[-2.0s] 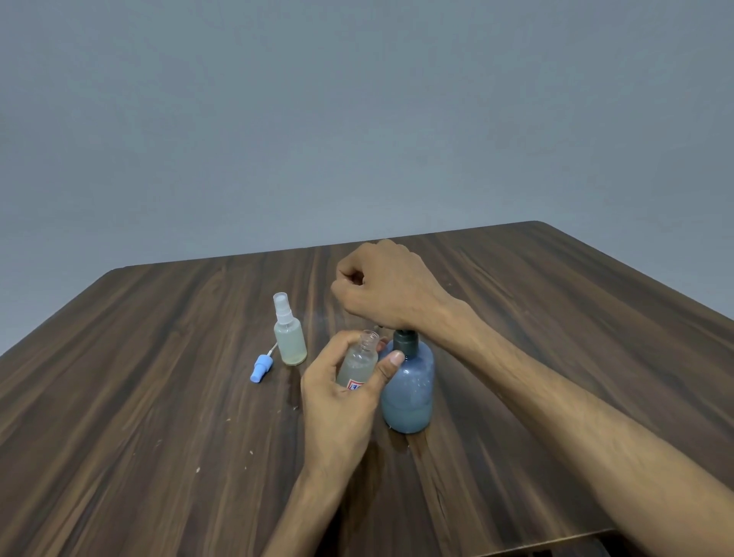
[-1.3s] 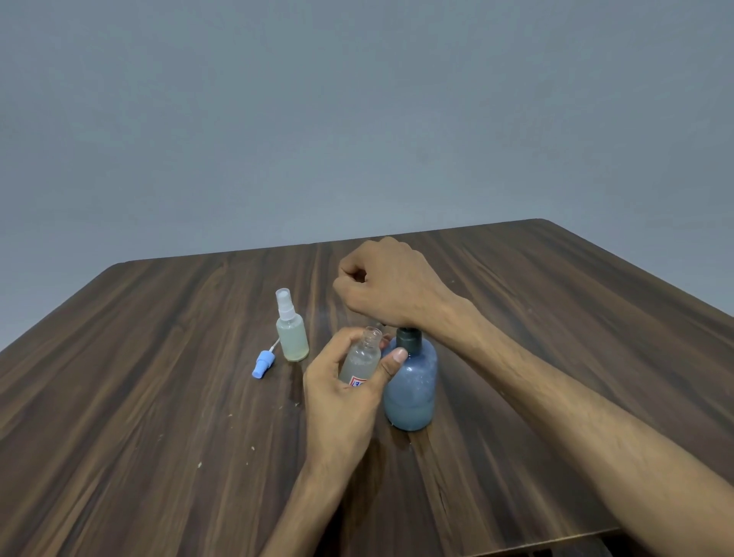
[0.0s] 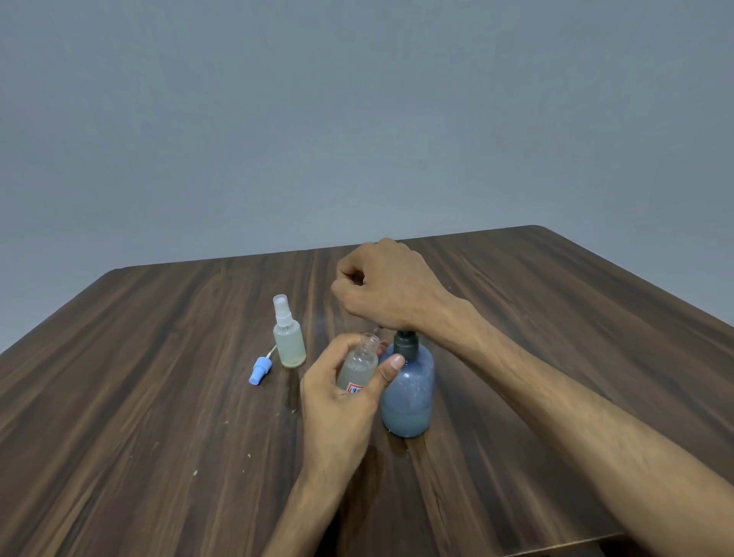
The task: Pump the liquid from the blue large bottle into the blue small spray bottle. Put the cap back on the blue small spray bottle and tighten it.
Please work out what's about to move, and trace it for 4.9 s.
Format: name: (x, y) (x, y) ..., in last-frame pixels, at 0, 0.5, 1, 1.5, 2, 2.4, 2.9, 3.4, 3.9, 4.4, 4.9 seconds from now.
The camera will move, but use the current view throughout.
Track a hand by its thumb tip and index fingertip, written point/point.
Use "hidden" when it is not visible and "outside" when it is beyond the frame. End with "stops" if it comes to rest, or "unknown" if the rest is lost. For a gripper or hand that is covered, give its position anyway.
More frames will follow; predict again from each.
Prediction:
small clear spray bottle with label: (358, 368) (357, 368) (358, 367) (357, 367) (357, 367) (357, 367) (357, 367) (357, 367) (351, 369) (336, 366) (322, 356)
large blue pump bottle: (406, 387) (406, 386) (406, 387) (406, 385) (408, 385) (407, 386) (406, 385) (406, 386) (405, 385) (406, 383) (395, 351)
left hand: (394, 357)/(383, 351) (393, 356)/(382, 349) (394, 357)/(383, 350) (394, 355)/(381, 350) (394, 353)/(381, 345) (394, 354)/(381, 348) (395, 353)/(381, 347) (393, 353)/(382, 347) (388, 353)/(373, 346) (370, 341)/(358, 340) (331, 350)/(345, 341)
right hand: (345, 281)/(368, 293) (347, 287)/(367, 301) (346, 286)/(367, 299) (344, 280)/(365, 295) (347, 279)/(365, 297) (348, 283)/(365, 298) (347, 278)/(367, 293) (348, 284)/(369, 298) (375, 278)/(372, 301) (384, 385)/(395, 347) (375, 360)/(386, 321)

